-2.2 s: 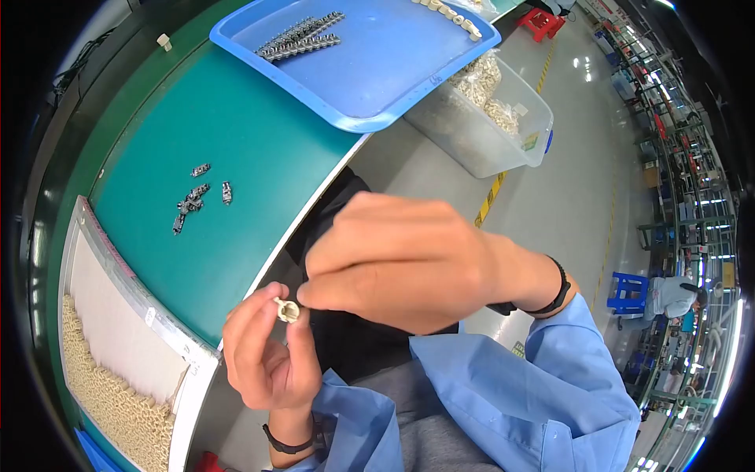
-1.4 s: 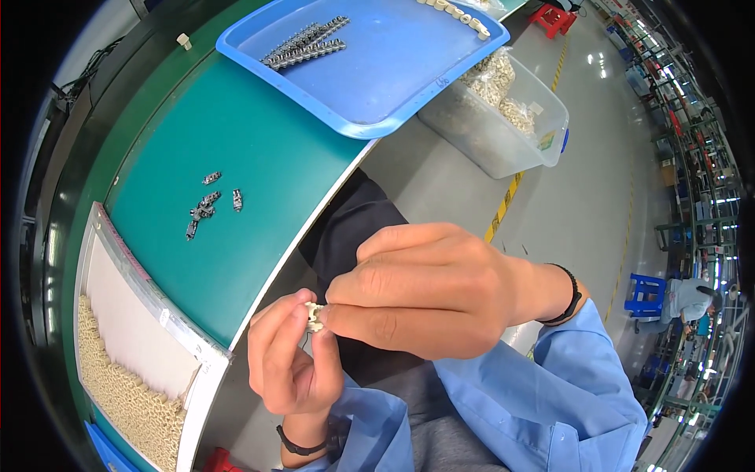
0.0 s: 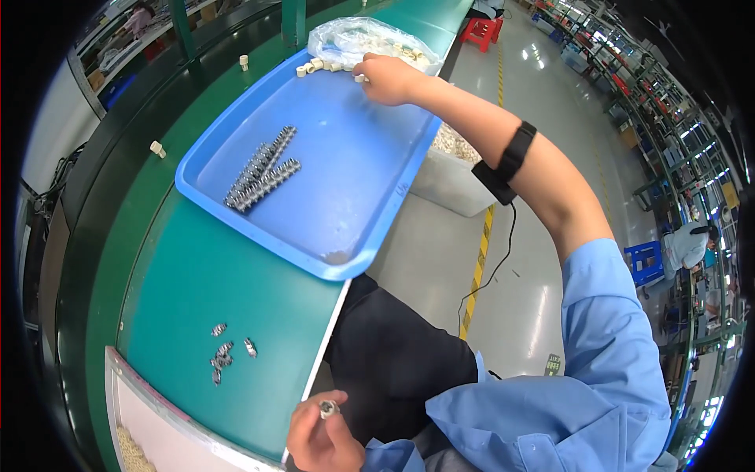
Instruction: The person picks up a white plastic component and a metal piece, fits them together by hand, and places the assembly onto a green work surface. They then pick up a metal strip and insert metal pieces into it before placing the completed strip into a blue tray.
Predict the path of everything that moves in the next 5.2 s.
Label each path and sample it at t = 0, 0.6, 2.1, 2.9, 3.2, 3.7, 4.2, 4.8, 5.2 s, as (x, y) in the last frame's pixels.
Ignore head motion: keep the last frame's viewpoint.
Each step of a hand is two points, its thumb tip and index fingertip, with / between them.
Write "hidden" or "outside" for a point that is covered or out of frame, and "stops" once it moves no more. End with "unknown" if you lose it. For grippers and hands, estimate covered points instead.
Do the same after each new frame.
cream plastic socket base: (328, 409) (340, 392) (393, 422) (407, 438) (390, 428) (303, 430) (112, 235) (135, 196) (162, 147)
small metal contact: (328, 408) (344, 394) (386, 413) hidden hidden hidden hidden hidden hidden
cream cylindrical plastic sleeve: (360, 78) (350, 85) (451, 448) (431, 443) (415, 440) (297, 440) (106, 227) (128, 190) (157, 142)
small metal contact: (250, 347) (250, 347) (250, 347) (250, 347) (250, 347) (250, 347) (250, 347) (241, 345) (247, 331)
left hand: (332, 413)/(310, 401) (350, 400)/(330, 389) (391, 411)/(377, 407) (395, 418)/(389, 421) (390, 408)/(381, 404) (299, 415)/(277, 401) (120, 237)/(116, 236) (141, 199)/(137, 202) (75, 228)/(69, 215)
right hand: (365, 83)/(353, 73) (355, 88)/(352, 78) (430, 399)/(431, 408) (433, 422)/(410, 416) (416, 423)/(394, 412) (318, 424)/(277, 401) (260, 343)/(247, 332) (263, 345)/(252, 345) (258, 326)/(243, 326)

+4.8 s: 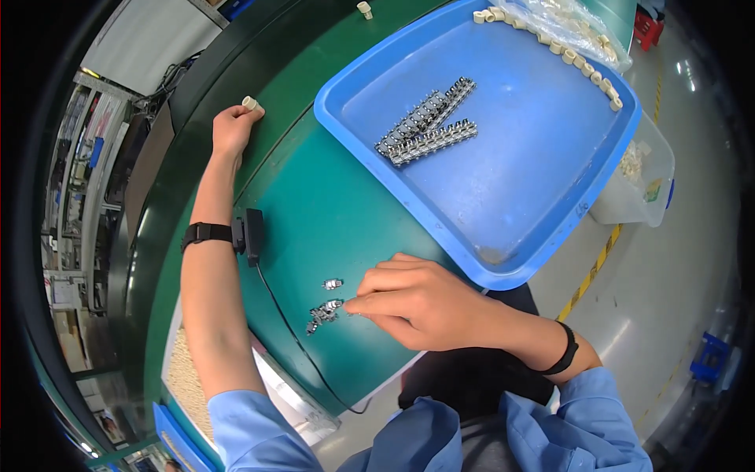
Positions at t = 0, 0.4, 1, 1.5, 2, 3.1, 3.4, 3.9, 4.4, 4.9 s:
cream plastic socket base: (257, 109) (305, 67) stops
cream cylindrical plastic sleeve: (249, 103) (291, 58) stops
cream plastic socket base: hidden hidden (184, 359) (183, 347) (232, 384) (490, 437) (496, 435) (484, 429) (459, 395) (422, 412)
small metal contact: (349, 310) (364, 299) (365, 291) (359, 292) (363, 327) (505, 443) (510, 442) (482, 418) (458, 394) (422, 411)
cream cylindrical plastic sleeve: hidden hidden hidden hidden hidden hidden hidden hidden (568, 88) (480, 20)
left hand: (263, 112)/(258, 114) (171, 145)/(167, 128) (186, 360)/(181, 355) (187, 344)/(182, 342) (236, 389)/(233, 388) (483, 440)/(488, 424) (489, 441)/(495, 426) (478, 434)/(483, 415) (454, 408)/(454, 382) (420, 428)/(420, 394)
right hand: (373, 316)/(362, 314) (376, 298)/(359, 294) (373, 301)/(365, 289) (367, 298)/(362, 291) (374, 327)/(365, 322) (517, 435)/(514, 442) (521, 435)/(521, 442) (509, 428)/(507, 430) (500, 339)/(485, 322) (490, 25)/(481, 15)

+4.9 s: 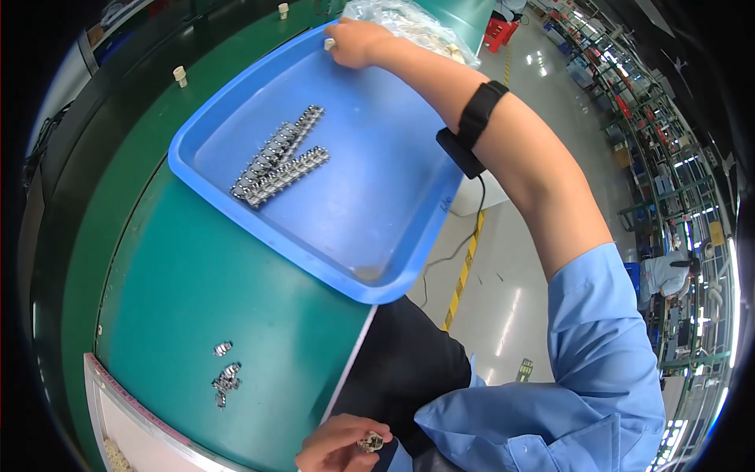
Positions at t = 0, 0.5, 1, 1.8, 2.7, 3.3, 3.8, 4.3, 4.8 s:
cream plastic socket base: (372, 442) (379, 434) (368, 431) (383, 426) (260, 430) (50, 341) (104, 170) (108, 190) (108, 190)
small metal contact: (372, 441) (378, 437) (380, 442) (400, 435) hidden hidden hidden hidden hidden
cream cylindrical plastic sleeve: (330, 45) (334, 46) (444, 382) (452, 447) (417, 449) (39, 307) (100, 163) (99, 182) (99, 182)
small metal contact: (223, 348) (223, 348) (223, 348) (223, 348) (223, 348) (223, 348) (228, 357) (233, 365) (234, 339)
left hand: (380, 457)/(359, 427) (380, 446)/(364, 421) (384, 448)/(366, 427) (411, 433)/(390, 423) (364, 423)/(347, 405) (72, 255)/(73, 250) (111, 173)/(108, 177) (88, 187)/(75, 184) unknown
right hand: (339, 50)/(331, 41) (336, 51)/(336, 38) (398, 296)/(384, 288) (424, 440)/(407, 426) (386, 442)/(372, 432) (242, 367)/(214, 347) (255, 353)/(237, 352) (258, 352)/(244, 354) (243, 339)/(238, 330)

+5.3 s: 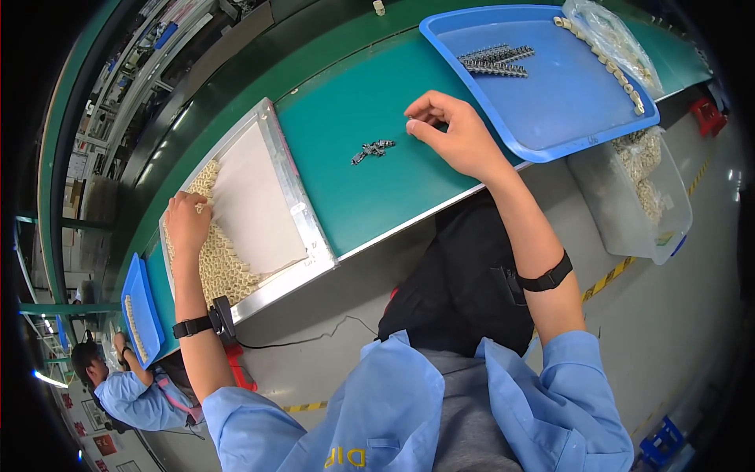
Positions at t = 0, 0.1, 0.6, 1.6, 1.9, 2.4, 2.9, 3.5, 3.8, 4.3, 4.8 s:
cream plastic socket base: (201, 208) (200, 206) (209, 188) (463, 273) (461, 264) (456, 249) (451, 233) (426, 218) (430, 222) (422, 205) (469, 258)
small metal contact: (410, 119) (408, 114) (401, 125) (496, 272) (490, 273) (471, 250) (455, 230) (442, 213) (436, 205) (426, 193) (479, 242)
cream cylindrical plastic sleeve: hidden hidden hidden hidden hidden hidden hidden (566, 24) (567, 26) (548, 26) (511, 223)
left hand: (204, 207)/(200, 204) (205, 206)/(201, 203) (205, 199)/(202, 198) (459, 279)/(468, 251) unknown
right hand: (409, 124)/(411, 119) (411, 122)/(412, 118) (407, 131)/(400, 127) (491, 288)/(495, 282) (489, 287)/(492, 281) (471, 288)/(476, 273) (542, 135)/(533, 122) (584, 39)/(575, 30) (585, 43)/(578, 34) (552, 29)/(546, 25) (519, 244)/(506, 213)

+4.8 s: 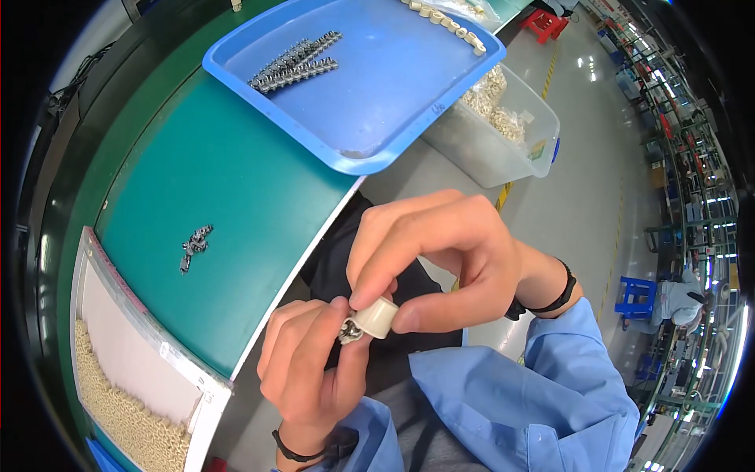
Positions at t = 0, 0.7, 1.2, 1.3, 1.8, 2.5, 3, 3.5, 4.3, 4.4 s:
cream plastic socket base: (350, 332) hidden hidden hidden hidden (122, 107) (129, 100) stops
cream cylindrical plastic sleeve: (376, 316) (411, 330) (278, 341) (246, 340) (106, 322) (118, 103) (122, 94) stops
small metal contact: hidden hidden hidden hidden hidden hidden hidden (205, 232) (196, 221) (194, 215)
left hand: (354, 322)/(337, 297) (401, 328)/(401, 317) (364, 318)/(356, 309) (330, 319)/(319, 309) (144, 311)/(131, 305) (123, 125)/(119, 134) (102, 125)/(99, 133) (76, 372)/(72, 363) (91, 356)/(88, 354) (89, 357)/(87, 355)
right hand: (399, 319)/(364, 299) (442, 333)/(431, 336) (397, 329)/(376, 328) (356, 331)/(329, 332) (224, 251)/(197, 230) (218, 237)/(205, 230) (224, 226)/(212, 225) (215, 221)/(213, 220) (220, 214)/(210, 220) (219, 212)/(208, 217)

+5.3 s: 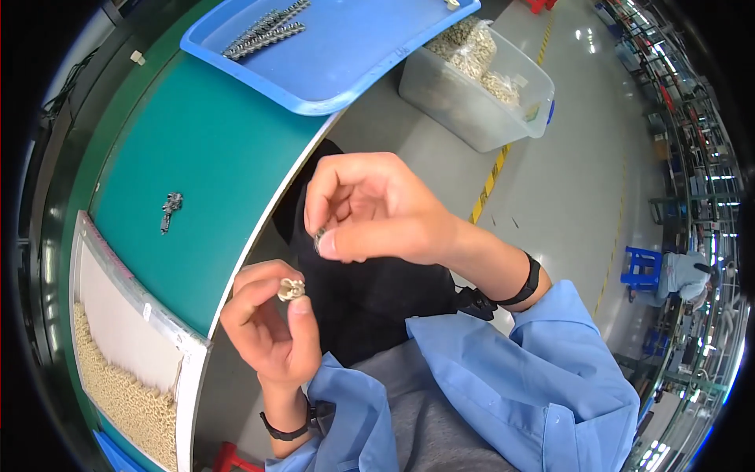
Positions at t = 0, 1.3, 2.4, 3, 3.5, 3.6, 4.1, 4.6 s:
cream plastic socket base: (291, 289) (316, 301) (316, 311) (257, 305) (265, 293) (269, 283) (275, 252) (321, 241)
small metal contact: (320, 241) (330, 296) (315, 303) (257, 304) (265, 291) (270, 282) (276, 250) (322, 238)
cream cylindrical plastic sleeve: hidden hidden hidden hidden outside outside outside (348, 173)
left hand: (304, 296)/(280, 284) (310, 306)/(316, 269) (326, 326)/(303, 286) (279, 322)/(242, 288) (274, 304)/(248, 271) (277, 294)/(257, 264) (284, 260)/(263, 232) (327, 254)/(307, 214)
right hand: (327, 246)/(318, 226) (344, 304)/(339, 290) (330, 299)/(323, 287) (291, 259)/(261, 242) outside outside outside (363, 187)/(338, 156)

